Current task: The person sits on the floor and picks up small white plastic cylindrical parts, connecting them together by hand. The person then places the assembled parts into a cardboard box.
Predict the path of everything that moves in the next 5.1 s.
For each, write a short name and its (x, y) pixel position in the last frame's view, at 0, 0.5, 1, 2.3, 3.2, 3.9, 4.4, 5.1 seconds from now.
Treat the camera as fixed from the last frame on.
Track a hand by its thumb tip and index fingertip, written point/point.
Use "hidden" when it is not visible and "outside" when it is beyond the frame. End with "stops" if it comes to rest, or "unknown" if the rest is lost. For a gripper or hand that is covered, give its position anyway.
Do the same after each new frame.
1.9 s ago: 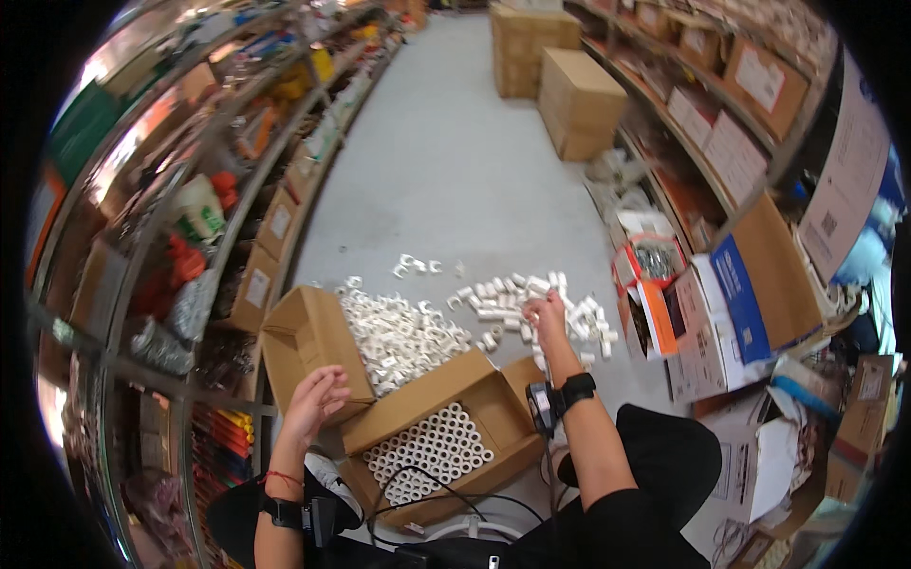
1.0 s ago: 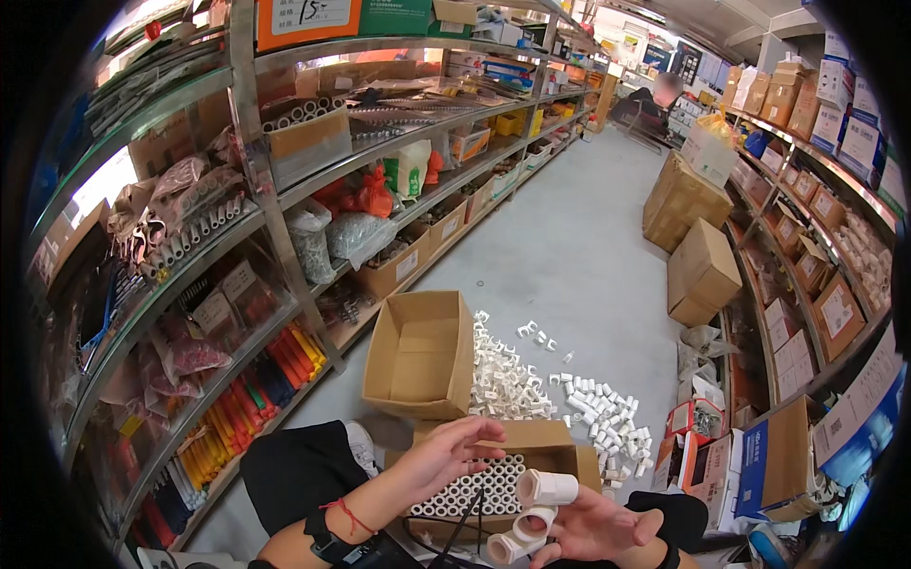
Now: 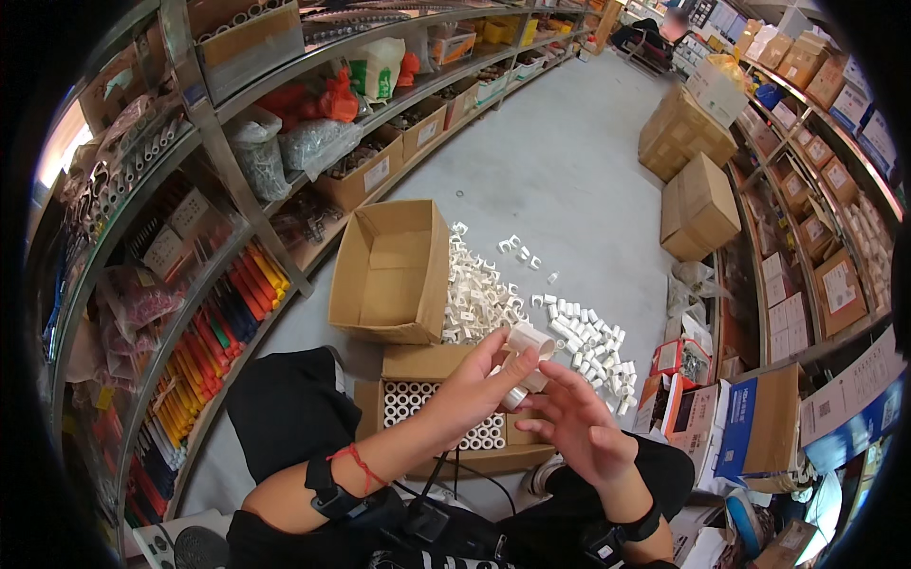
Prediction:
white plastic pipe fitting: (527, 374) (521, 382) (522, 394) (538, 412) (539, 419) (523, 402) (508, 392) (503, 391)
white plastic pipe fitting: (531, 341) (527, 348) (526, 360) hidden (515, 424) (505, 389) (485, 371) (484, 378)
white plastic pipe fitting: (512, 395) (496, 392) (497, 406) (488, 413) (483, 414) (467, 386) (451, 370) (448, 377)
left hand: (530, 347)/(537, 350) (517, 346)/(518, 343) (517, 356)/(519, 359) (525, 440)/(507, 416) (514, 443)/(502, 420) (510, 407)/(495, 386) (491, 388)/(477, 373) (492, 394)/(477, 381)
right hand: (595, 433)/(543, 364) (563, 437)/(540, 372) (524, 419)/(541, 388) (540, 420)/(544, 389) (543, 429)/(546, 417) (518, 410)/(518, 401) (497, 403)/(506, 392) (502, 402)/(507, 387)

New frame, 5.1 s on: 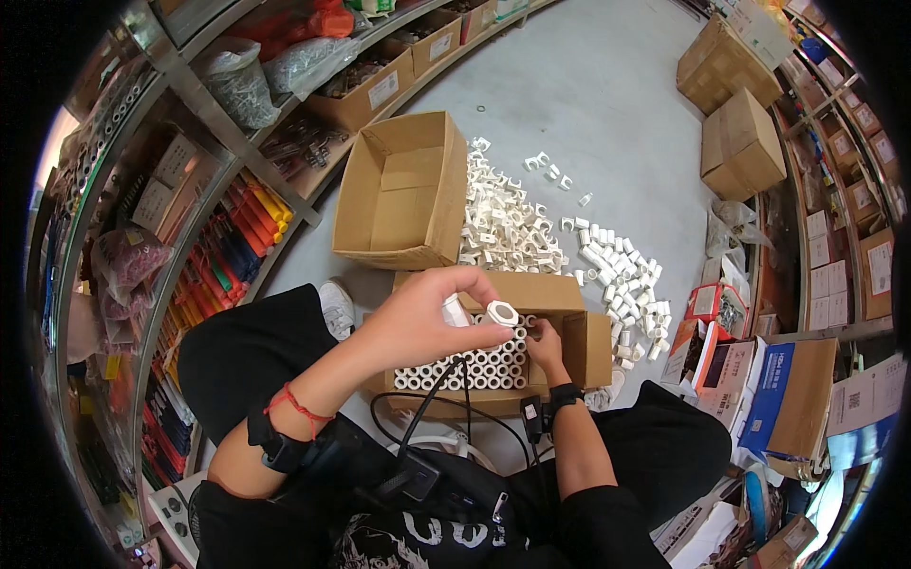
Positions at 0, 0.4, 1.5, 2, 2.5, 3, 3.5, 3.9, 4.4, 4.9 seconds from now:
white plastic pipe fitting: (500, 314) (508, 317) (508, 318) (546, 285) (555, 291) (551, 341) (538, 340) stops
white plastic pipe fitting: (454, 312) (386, 328) (350, 344) (353, 523) (467, 433) (500, 409) (509, 258) (465, 252) (427, 288) (449, 358)
left hand: (508, 337)/(492, 318) (509, 339)/(495, 312) (510, 343)/(496, 318) (543, 317)/(529, 289) (536, 300)/(533, 266) (536, 304)/(532, 285) (515, 301)/(510, 283) (498, 312)/(493, 293) (490, 256)/(503, 265) (508, 241)/(510, 251)
right hand: (529, 336)/(535, 320) (530, 340)/(535, 321) (529, 344)/(537, 321) (548, 260)/(518, 267) (557, 288)/(540, 292) (547, 338)/(546, 335) (536, 336)/(537, 336) (535, 334)/(536, 332) (540, 315)/(542, 317) (515, 275)/(511, 267)

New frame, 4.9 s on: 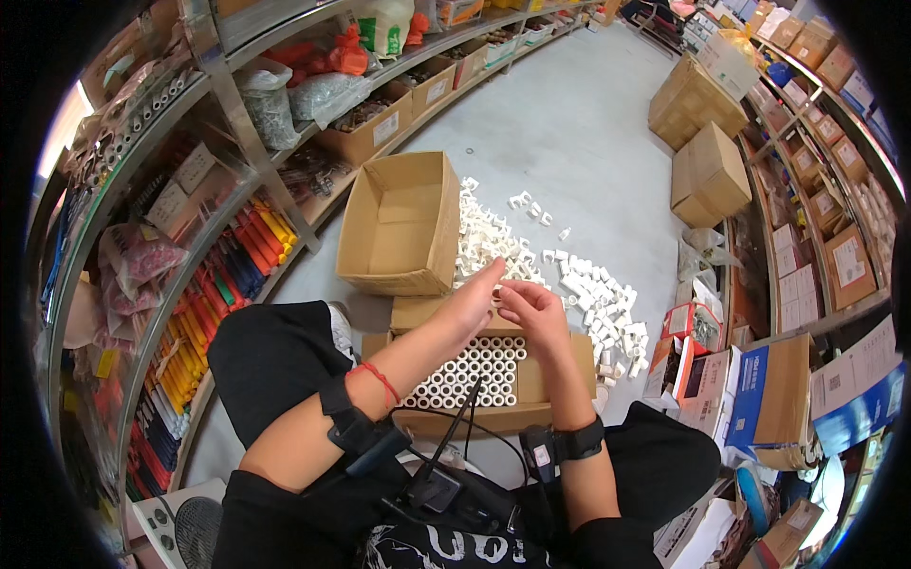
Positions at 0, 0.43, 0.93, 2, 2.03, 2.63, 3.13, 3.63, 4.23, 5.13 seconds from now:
white plastic pipe fitting: (497, 292) (534, 360) (527, 363) (524, 363) (527, 363) (562, 346) hidden hidden hidden hidden
left hand: (503, 257)/(500, 271) (497, 273)/(511, 283) (482, 277)/(501, 292) (475, 278)/(495, 294) (477, 279)/(496, 293) (491, 297)/(496, 292) (548, 267)/(546, 264) (561, 297)/(574, 295) (563, 302)/(582, 283) (583, 218)/(583, 226)
right hand: (506, 291)/(501, 285) (533, 361)/(530, 361) (522, 371)/(520, 367) (514, 374)/(516, 367) (514, 373)/(517, 367) (592, 338)/(601, 326) (586, 325)/(593, 317) (588, 317)/(588, 314) (588, 315)/(590, 312) (586, 278)/(585, 272)

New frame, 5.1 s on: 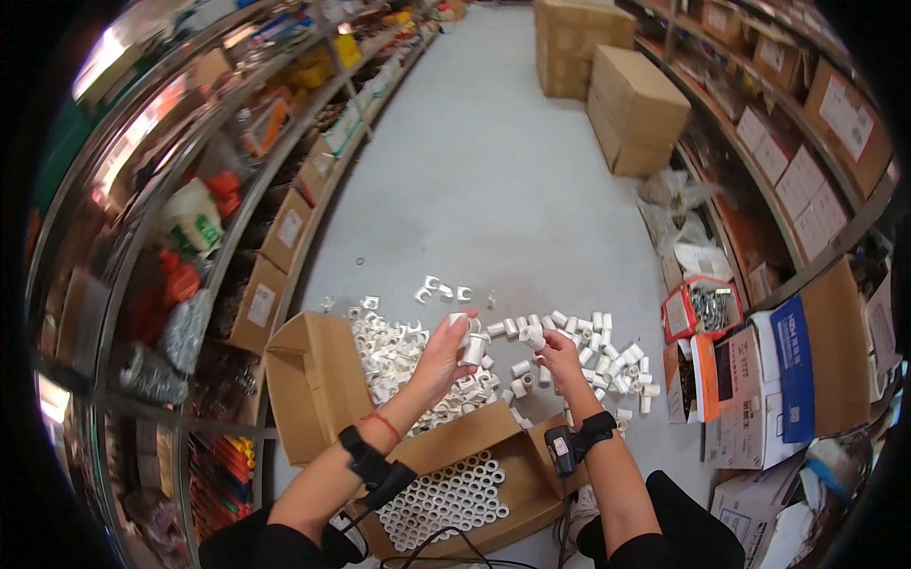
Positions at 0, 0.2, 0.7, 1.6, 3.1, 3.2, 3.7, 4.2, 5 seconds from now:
pair of white plastic pipe fittings: (532, 336) (486, 315) outside outside (359, 548) (356, 548) (361, 545) (371, 549) (340, 533)
white plastic pipe fitting: hidden (399, 367) (269, 561) outside (355, 556) (355, 554) (359, 553) (369, 562) (367, 558)
white plastic pipe fitting: (474, 350) (397, 399) outside outside outside outside outside outside outside
white plastic pipe fitting: (458, 326) (372, 366) (244, 551) (309, 568) (331, 540) (331, 539) (333, 539) (346, 546) (346, 547)
left hand: (461, 317)/(475, 316) (353, 349)/(405, 351) (225, 528)/(258, 548) (294, 553)/(349, 565) (332, 539)/(376, 540) (330, 537)/(375, 538) (332, 537)/(374, 537) (347, 551)/(383, 545) (340, 540)/(384, 543)
right hand: (535, 344)/(532, 337) (486, 329)/(480, 309) outside outside outside/(385, 559) outside/(372, 561) outside/(377, 560) (379, 567)/(385, 541) (368, 557)/(347, 535)

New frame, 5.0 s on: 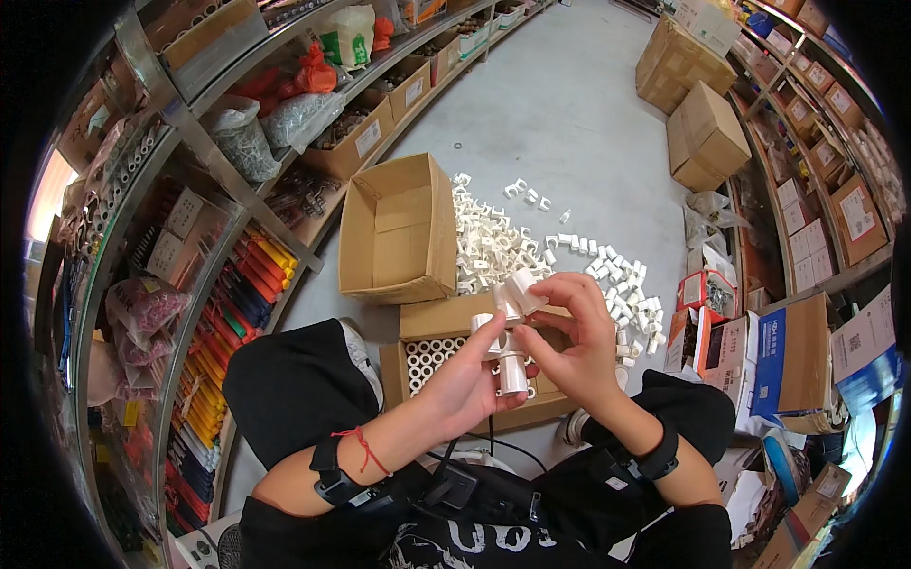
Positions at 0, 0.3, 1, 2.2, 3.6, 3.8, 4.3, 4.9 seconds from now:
pair of white plastic pipe fittings: (517, 296) (520, 297) (523, 328) (554, 361) (541, 377) (543, 376) (544, 374) (538, 382)
white plastic pipe fitting: (508, 344) (510, 350) hidden (465, 310) stops
white plastic pipe fitting: (512, 374) (518, 381) (498, 372) (464, 343) stops
white plastic pipe fitting: (485, 331) (493, 336) (479, 326) (434, 297) (441, 297) stops
left hand: (498, 314)/(528, 329) (510, 321)/(534, 338) (496, 312)/(516, 324) (448, 281)/(479, 294) (456, 281)/(485, 298) stops
right hand: (527, 331)/(536, 291) (531, 324)/(535, 290) (547, 341)/(556, 317) (559, 363)/(556, 355) (541, 377)/(546, 371) (544, 376)/(549, 373) (544, 372)/(550, 373) (538, 382)/(547, 382)

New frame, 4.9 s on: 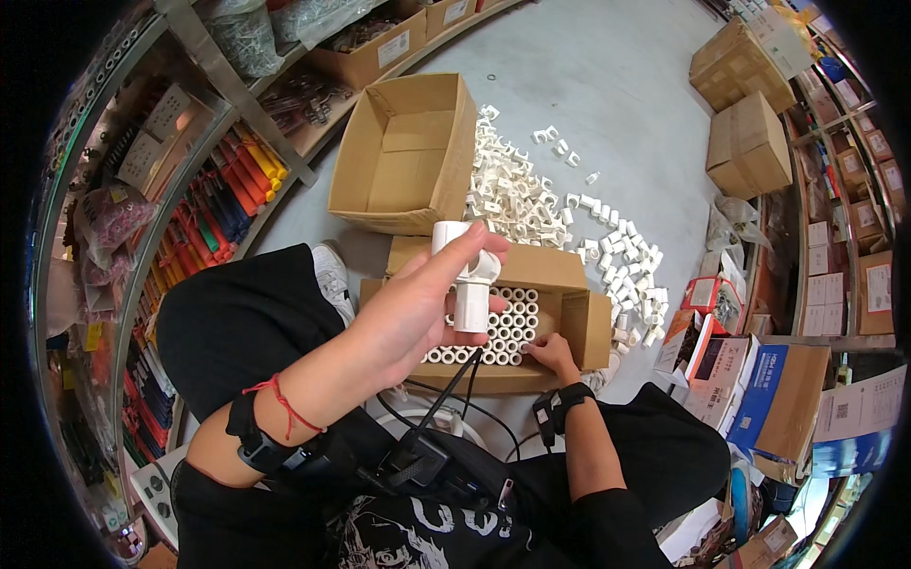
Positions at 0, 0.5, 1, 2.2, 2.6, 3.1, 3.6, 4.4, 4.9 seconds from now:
white plastic pipe fitting: (483, 267) (484, 268) (485, 270) (548, 287) (558, 339) (532, 356) (532, 355) hidden hidden
white plastic pipe fitting: (471, 307) (472, 309) (472, 309) (491, 340) (482, 330) (474, 324) (472, 322) (482, 314) (533, 339)
white plastic pipe fitting: (450, 239) (452, 240) (454, 241) (480, 281) (470, 276) (457, 274) (458, 272) (470, 264) (495, 281)
left hand: (475, 226)/(505, 252) (479, 225)/(507, 254) (481, 225)/(508, 254) (489, 258)/(534, 298) (481, 255)/(524, 294) (467, 245)/(516, 294) (466, 249)/(510, 290) (482, 246)/(515, 257) (499, 243)/(546, 248)
right hand: (526, 347)/(535, 349) (528, 347)/(536, 348) (527, 346)/(536, 348) (561, 318)/(568, 274) (553, 341)/(564, 332) (528, 361)/(534, 355) (529, 356)/(535, 352) (546, 250)/(543, 240) (537, 365)/(561, 316)

